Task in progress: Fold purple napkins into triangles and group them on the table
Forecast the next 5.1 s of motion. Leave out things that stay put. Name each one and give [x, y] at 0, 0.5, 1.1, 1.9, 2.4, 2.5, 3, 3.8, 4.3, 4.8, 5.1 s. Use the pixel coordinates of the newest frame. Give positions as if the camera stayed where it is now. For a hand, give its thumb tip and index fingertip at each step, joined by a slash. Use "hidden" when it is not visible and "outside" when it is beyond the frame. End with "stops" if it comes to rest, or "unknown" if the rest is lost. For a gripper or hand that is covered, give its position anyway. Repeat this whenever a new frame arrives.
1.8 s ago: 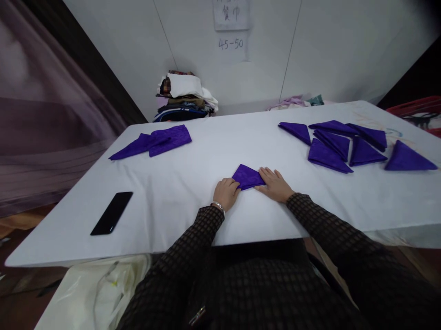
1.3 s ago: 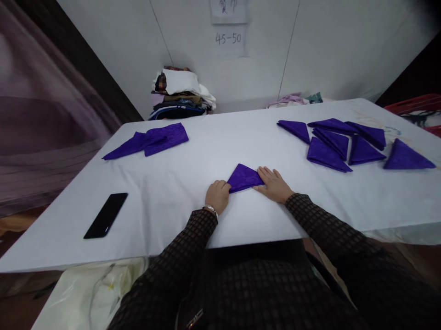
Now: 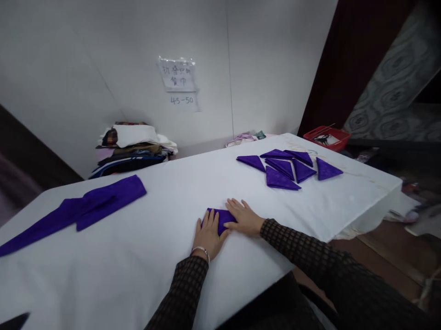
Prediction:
purple triangular folded napkin: [222, 220] [222, 220] [222, 220] [216, 221] [224, 221] [225, 232] [229, 239] [225, 240] stops
left hand: [226, 229]/[217, 213] [221, 230]/[216, 214] [217, 219]/[212, 211] [222, 214]/[219, 210] [217, 232]/[225, 230] [220, 247]/[230, 245] [229, 242]/[225, 228] [202, 226]/[199, 217] [211, 235]/[209, 222] [217, 223]/[214, 211] [215, 225]/[209, 214]
right hand: [222, 226]/[223, 205] [214, 234]/[212, 210] [235, 235]/[233, 210] [231, 223]/[224, 204] [235, 213]/[232, 213] [241, 223]/[235, 225] [250, 233]/[237, 226] [244, 241]/[236, 222] stops

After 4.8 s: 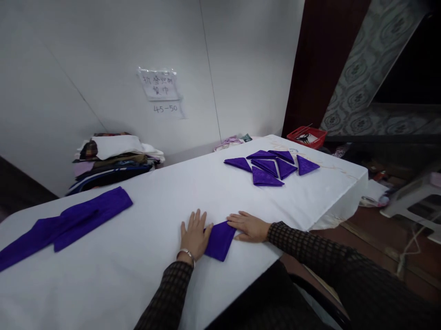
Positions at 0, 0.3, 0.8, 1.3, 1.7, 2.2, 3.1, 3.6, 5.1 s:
left hand: [208, 225]/[204, 214] [206, 227]/[200, 218] [191, 227]/[186, 219] [211, 221]/[207, 211] [194, 223]/[191, 214] [178, 223]/[181, 216] [192, 256]/[200, 234] [198, 252]/[202, 236] [216, 233]/[215, 227]

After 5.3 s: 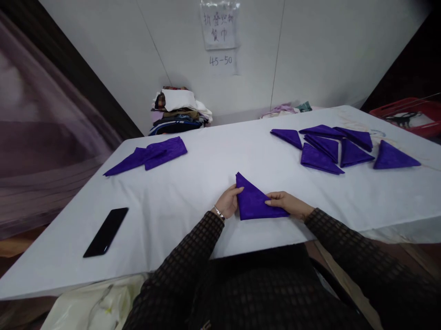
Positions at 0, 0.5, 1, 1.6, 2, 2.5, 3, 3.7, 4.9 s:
purple triangular folded napkin: [254, 202] [253, 202] [254, 193] [257, 197] [258, 196] [257, 197] [257, 196] [256, 195] [253, 194]
left hand: [246, 189]/[246, 184] [240, 181]/[238, 176] [231, 197]/[239, 193] [238, 203]/[240, 197] [243, 206]/[247, 205] [234, 205]/[238, 201] [234, 205]/[237, 201] [234, 204]/[235, 202] [280, 204]/[281, 204]
right hand: [266, 204]/[259, 202] [267, 206]/[262, 203] [274, 201]/[268, 201] [279, 193]/[275, 191] [276, 196]/[275, 196] [279, 203]/[280, 205] [287, 212]/[287, 210] [289, 208]/[287, 209] [287, 207]/[286, 209]

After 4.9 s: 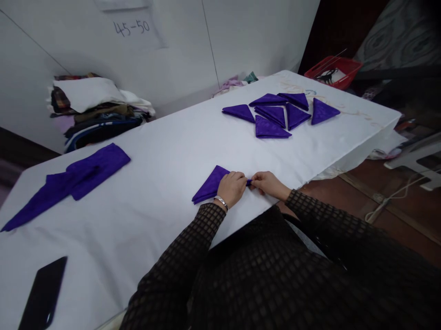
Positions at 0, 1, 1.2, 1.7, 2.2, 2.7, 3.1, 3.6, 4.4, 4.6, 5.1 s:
left hand: [245, 183]/[246, 182] [245, 185]/[249, 183] [245, 185]/[249, 184] [245, 186]/[248, 186] [245, 187]/[248, 187] [246, 188]/[247, 189] [241, 193]/[244, 189] [192, 205]/[194, 199] [195, 212]/[201, 199] [199, 207]/[201, 199] [198, 206]/[201, 199]
right hand: [252, 184]/[251, 185] [250, 181]/[252, 185] [251, 183]/[252, 185] [252, 186]/[253, 189] [254, 185]/[257, 186] [245, 174]/[239, 166] [247, 175]/[239, 166] [247, 175]/[239, 167] stops

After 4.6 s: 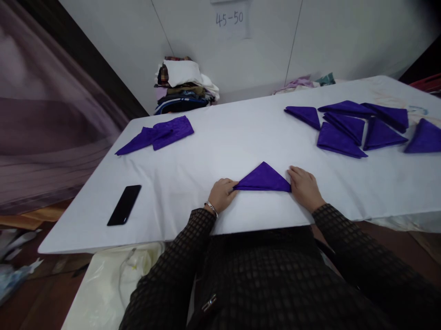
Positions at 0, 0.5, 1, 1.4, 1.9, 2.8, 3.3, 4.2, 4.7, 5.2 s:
purple triangular folded napkin: [263, 180] [263, 179] [264, 180] [263, 179] [264, 179] [264, 179] [264, 177] [265, 176] [290, 131] [288, 129]
left hand: [237, 191]/[240, 184] [236, 189]/[240, 184] [236, 185]/[238, 184] [236, 185]/[235, 187] [234, 187]/[233, 188] [267, 186]/[263, 170] [264, 185]/[262, 169] [259, 181]/[259, 164] [253, 178]/[257, 166] [253, 179]/[257, 170]
right hand: [292, 179]/[286, 172] [291, 179]/[285, 172] [291, 179]/[285, 172] [291, 179]/[285, 172] [291, 179]/[285, 172] [292, 179]/[285, 172] [276, 177]/[273, 168] [270, 176]/[266, 171] [291, 128]/[290, 130] [291, 125]/[290, 127]

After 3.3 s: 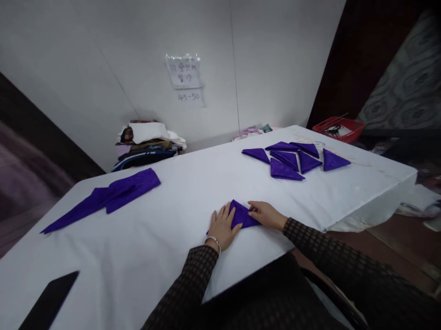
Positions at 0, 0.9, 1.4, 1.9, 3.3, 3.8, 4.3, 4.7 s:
purple triangular folded napkin: [239, 215] [239, 214] [252, 169] [250, 167] [242, 166] [235, 182] [227, 204] [233, 213]
left hand: [240, 224]/[235, 208] [234, 221]/[231, 204] [229, 219]/[230, 206] [229, 220]/[231, 210] [229, 222]/[232, 214] [223, 188]/[232, 190] [224, 194]/[227, 194] [233, 201]/[232, 200]
right hand: [249, 213]/[245, 204] [243, 213]/[239, 209] [251, 167]/[251, 167] [250, 164]/[251, 165] [248, 170]/[244, 167] [237, 182]/[238, 181] [246, 194]/[242, 189] [235, 201]/[232, 198]

